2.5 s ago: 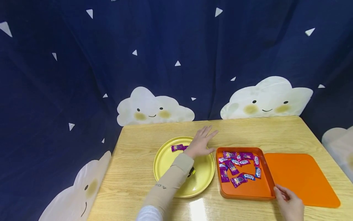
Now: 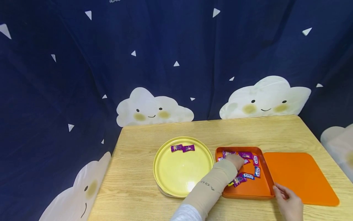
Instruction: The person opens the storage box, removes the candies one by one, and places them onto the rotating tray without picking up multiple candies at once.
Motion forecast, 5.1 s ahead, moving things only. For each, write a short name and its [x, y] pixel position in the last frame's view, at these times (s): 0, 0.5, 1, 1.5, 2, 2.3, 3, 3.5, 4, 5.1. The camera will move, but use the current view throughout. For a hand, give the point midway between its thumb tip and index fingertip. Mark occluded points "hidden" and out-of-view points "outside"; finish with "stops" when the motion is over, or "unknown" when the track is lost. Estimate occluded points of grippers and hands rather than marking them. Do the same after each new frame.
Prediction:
purple wrapped candy: hidden hidden hidden hidden [224, 151] [212, 147] [182, 150] [173, 155] [172, 156] [172, 158]

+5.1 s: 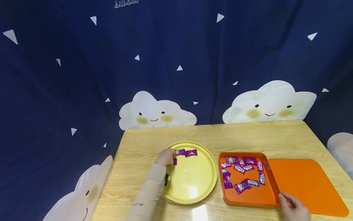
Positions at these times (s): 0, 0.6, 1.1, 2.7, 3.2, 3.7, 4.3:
purple wrapped candy: [242, 186] [242, 186] [242, 186] hidden hidden hidden [235, 159]
left hand: [175, 161] [208, 141] [241, 153] unknown

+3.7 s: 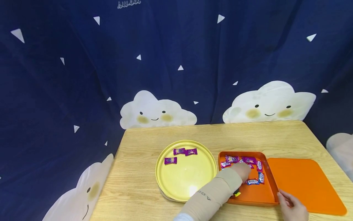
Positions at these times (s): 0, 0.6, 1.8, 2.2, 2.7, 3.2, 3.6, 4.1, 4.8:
purple wrapped candy: hidden [235, 157] [202, 158] [202, 160] [203, 161] [203, 161] [199, 162] stops

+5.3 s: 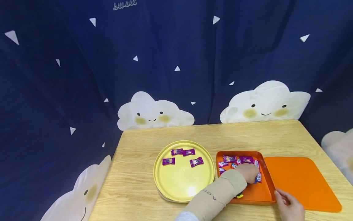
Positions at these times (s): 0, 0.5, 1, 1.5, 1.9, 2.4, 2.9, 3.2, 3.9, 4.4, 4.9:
blue and white wrapped candy: hidden hidden hidden [253, 183] [251, 181] [252, 165] [234, 151] [216, 146] [190, 156] [187, 159] [188, 160]
left hand: [255, 180] [256, 180] [256, 180] [254, 181] [253, 180] [251, 166] [233, 152] [216, 148] [189, 157] [187, 161] [186, 160]

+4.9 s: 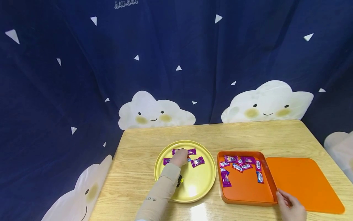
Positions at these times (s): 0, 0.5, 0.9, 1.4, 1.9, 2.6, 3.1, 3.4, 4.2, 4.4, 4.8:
left hand: [187, 160] [188, 159] [197, 146] [215, 144] [239, 151] [261, 168] [265, 176] [264, 178] [261, 179] [261, 179] [258, 178]

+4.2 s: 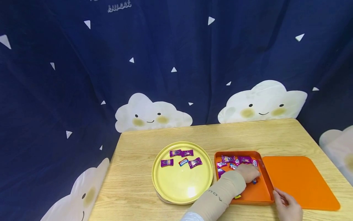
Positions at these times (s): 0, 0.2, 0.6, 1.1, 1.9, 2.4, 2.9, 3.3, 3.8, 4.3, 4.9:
blue and white wrapped candy: [254, 181] [254, 181] [254, 180] [254, 177] [234, 157] [207, 149] [188, 152] [180, 156] [179, 159] stops
left hand: [258, 178] [258, 178] [255, 177] [254, 177] [234, 157] [208, 151] [188, 154] [181, 159] [178, 160] [178, 160] [181, 154]

